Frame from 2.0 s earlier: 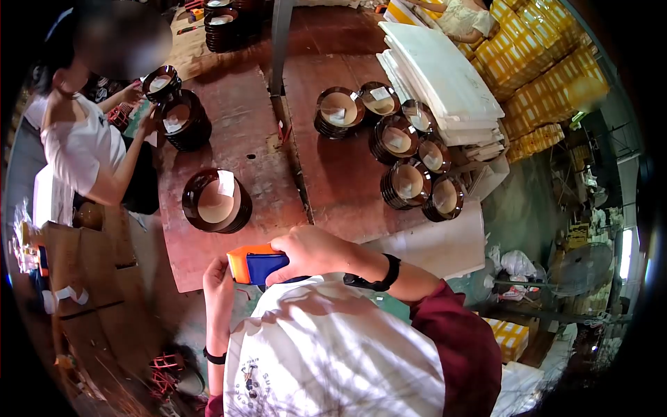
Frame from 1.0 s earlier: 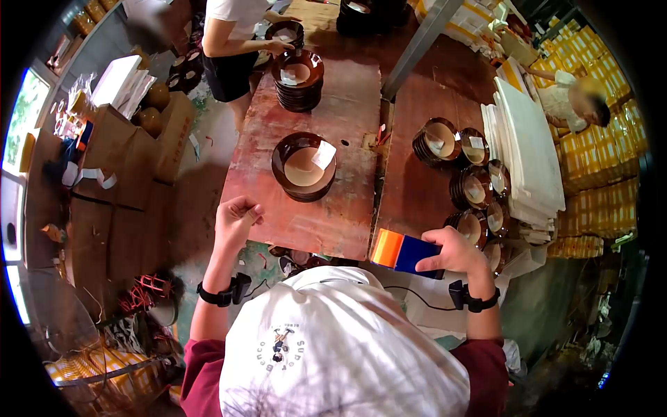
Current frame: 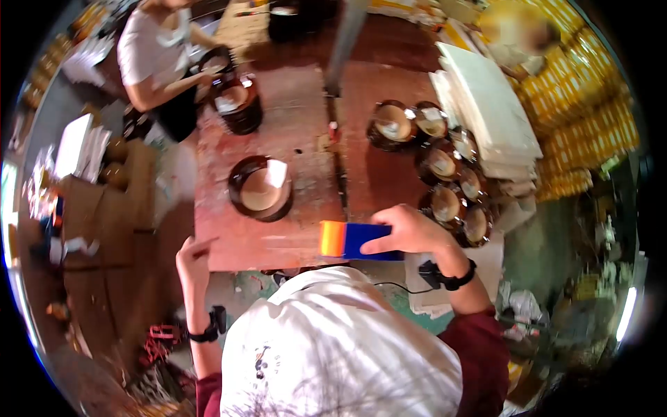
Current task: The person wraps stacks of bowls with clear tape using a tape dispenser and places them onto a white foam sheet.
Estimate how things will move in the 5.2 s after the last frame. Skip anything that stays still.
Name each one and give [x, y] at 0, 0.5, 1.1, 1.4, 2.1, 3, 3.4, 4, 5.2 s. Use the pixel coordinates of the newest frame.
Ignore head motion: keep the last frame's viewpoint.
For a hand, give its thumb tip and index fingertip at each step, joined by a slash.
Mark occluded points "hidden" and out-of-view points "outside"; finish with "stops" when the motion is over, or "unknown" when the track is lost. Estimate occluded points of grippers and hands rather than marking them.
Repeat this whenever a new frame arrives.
blue and orange tape dispenser: [359, 241] [349, 222] [357, 221] [345, 218] [282, 174] [203, 140] [215, 123] [222, 123] [309, 144]
left hand: [207, 250]/[209, 240] [198, 226]/[206, 229] [209, 245]/[207, 240] [201, 237]/[202, 234] [169, 199]/[171, 201] [218, 197]/[219, 199] [238, 197]/[239, 197] [243, 195]/[235, 195] [242, 198]/[214, 173]
right hand: [365, 250]/[381, 238] [360, 234]/[376, 222] [363, 230]/[377, 223] [353, 227]/[368, 219] [275, 174]/[297, 173] [183, 127]/[214, 132] [198, 111]/[226, 116] [205, 109]/[235, 117] [302, 133]/[324, 147]

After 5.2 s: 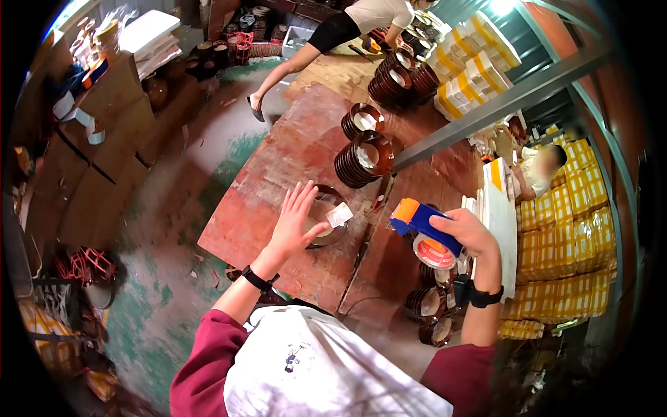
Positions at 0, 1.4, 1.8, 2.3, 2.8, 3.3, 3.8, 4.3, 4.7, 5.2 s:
blue and orange tape dispenser: [427, 227] [382, 262] [379, 262] [415, 280] [373, 263] [344, 244] [333, 238] [372, 263] [392, 301] [397, 312]
left hand: [328, 224]/[314, 187] [343, 250]/[350, 216] [347, 247]/[370, 225] unknown
right hand: [433, 220]/[430, 234] [386, 266]/[384, 267] [383, 266]/[382, 266] [418, 284]/[420, 285] [370, 264]/[378, 265] [341, 243]/[349, 244] [337, 237]/[341, 235] [372, 261]/[377, 264] [398, 297]/[392, 308] [402, 310]/[394, 319]

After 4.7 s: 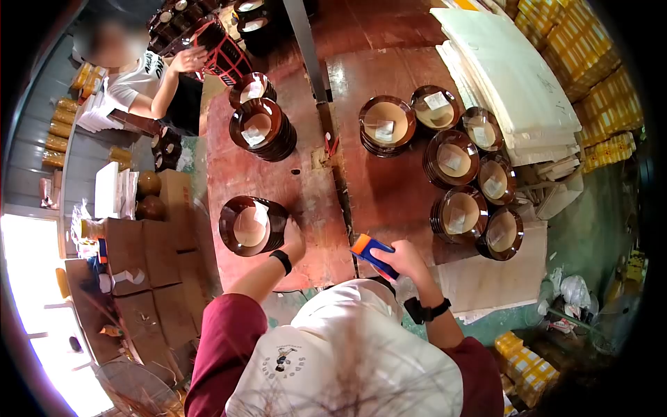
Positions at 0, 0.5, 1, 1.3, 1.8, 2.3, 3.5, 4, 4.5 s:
blue and orange tape dispenser: [375, 256] [393, 265] [382, 271] [381, 274] [372, 276] [366, 279] [370, 285] [350, 262] [340, 253]
left hand: [301, 241]/[299, 230] [304, 236]/[302, 223] [278, 239]/[279, 218] [241, 203]/[235, 193] [215, 215]/[226, 209] [223, 220]/[236, 213] [236, 222]/[244, 214] [245, 251]/[244, 239] [255, 263]/[261, 255]
right hand: [375, 252]/[389, 261] [394, 263]/[400, 272] [383, 270]/[390, 277] [382, 270]/[385, 277] [372, 272]/[377, 277] [366, 274]/[373, 279] [367, 281]/[379, 287] [347, 258]/[360, 264] [336, 249]/[350, 254]

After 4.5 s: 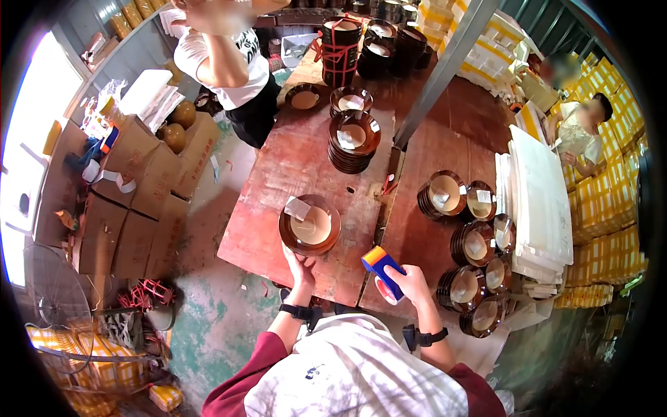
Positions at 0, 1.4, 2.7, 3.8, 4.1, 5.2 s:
blue and orange tape dispenser: [385, 273] [340, 267] [382, 191] [322, 187] [322, 189] [388, 229]
left hand: [287, 247]/[289, 243] [279, 253]/[297, 262] [228, 198]/[227, 203] [291, 225]/[286, 236] [280, 216]/[291, 216] [295, 207]/[287, 195]
right hand: [387, 268]/[390, 278] [347, 274]/[355, 269] [381, 186]/[400, 195] [314, 173]/[336, 186] [313, 175]/[336, 190] [389, 219]/[392, 230]

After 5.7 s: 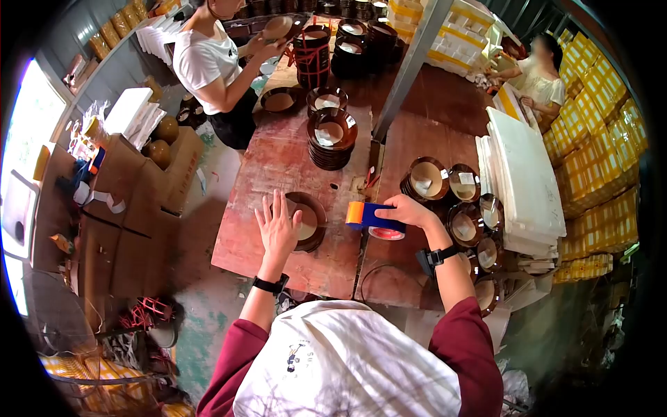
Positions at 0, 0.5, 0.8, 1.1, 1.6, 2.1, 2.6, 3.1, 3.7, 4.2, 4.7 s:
blue and orange tape dispenser: [376, 219] [373, 222] [369, 224] [367, 226] [343, 199] [333, 198] [332, 230] [327, 213] [334, 210] [337, 237] [340, 236]
stack of brown bowls: [298, 221] [298, 221] [298, 221] [296, 218] [293, 196] [290, 191] [275, 193] [270, 203] [279, 200] [279, 206] [289, 209]
left hand: [299, 212]/[281, 193] [322, 249]/[314, 221] [319, 246]/[317, 225] [316, 241]/[313, 220] [304, 188]/[302, 172] [298, 171]/[292, 163] [267, 161]/[252, 167] [254, 178]/[246, 194] [308, 198]/[310, 177] [297, 173]/[293, 169] [315, 201]/[315, 182]
right hand: [377, 214]/[382, 220] [374, 216]/[378, 222] [370, 215]/[373, 224] [368, 216]/[369, 227] [353, 184]/[342, 191] [343, 184]/[336, 195] [342, 217]/[336, 226] [339, 204]/[333, 210] [344, 198]/[338, 207] [346, 224]/[334, 231] [348, 224]/[338, 232]

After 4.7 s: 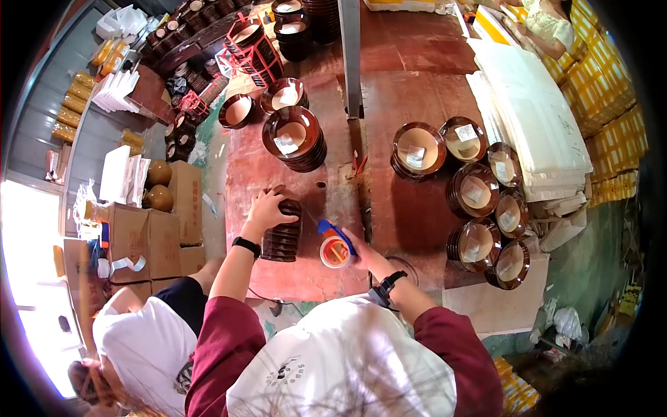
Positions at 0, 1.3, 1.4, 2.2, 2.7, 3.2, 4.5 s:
blue and orange tape dispenser: [336, 243] [339, 265] [338, 267] [322, 256] [328, 241] [329, 229] [337, 267]
left hand: [296, 219]/[291, 197] [273, 208]/[259, 194] [272, 209]/[265, 194] [262, 208]/[248, 207] stops
right hand: [341, 228]/[333, 239] [344, 248]/[338, 259] [344, 249]/[338, 260] [327, 240]/[323, 252] [321, 223]/[324, 234] [318, 222]/[333, 224] [318, 261]/[330, 269]

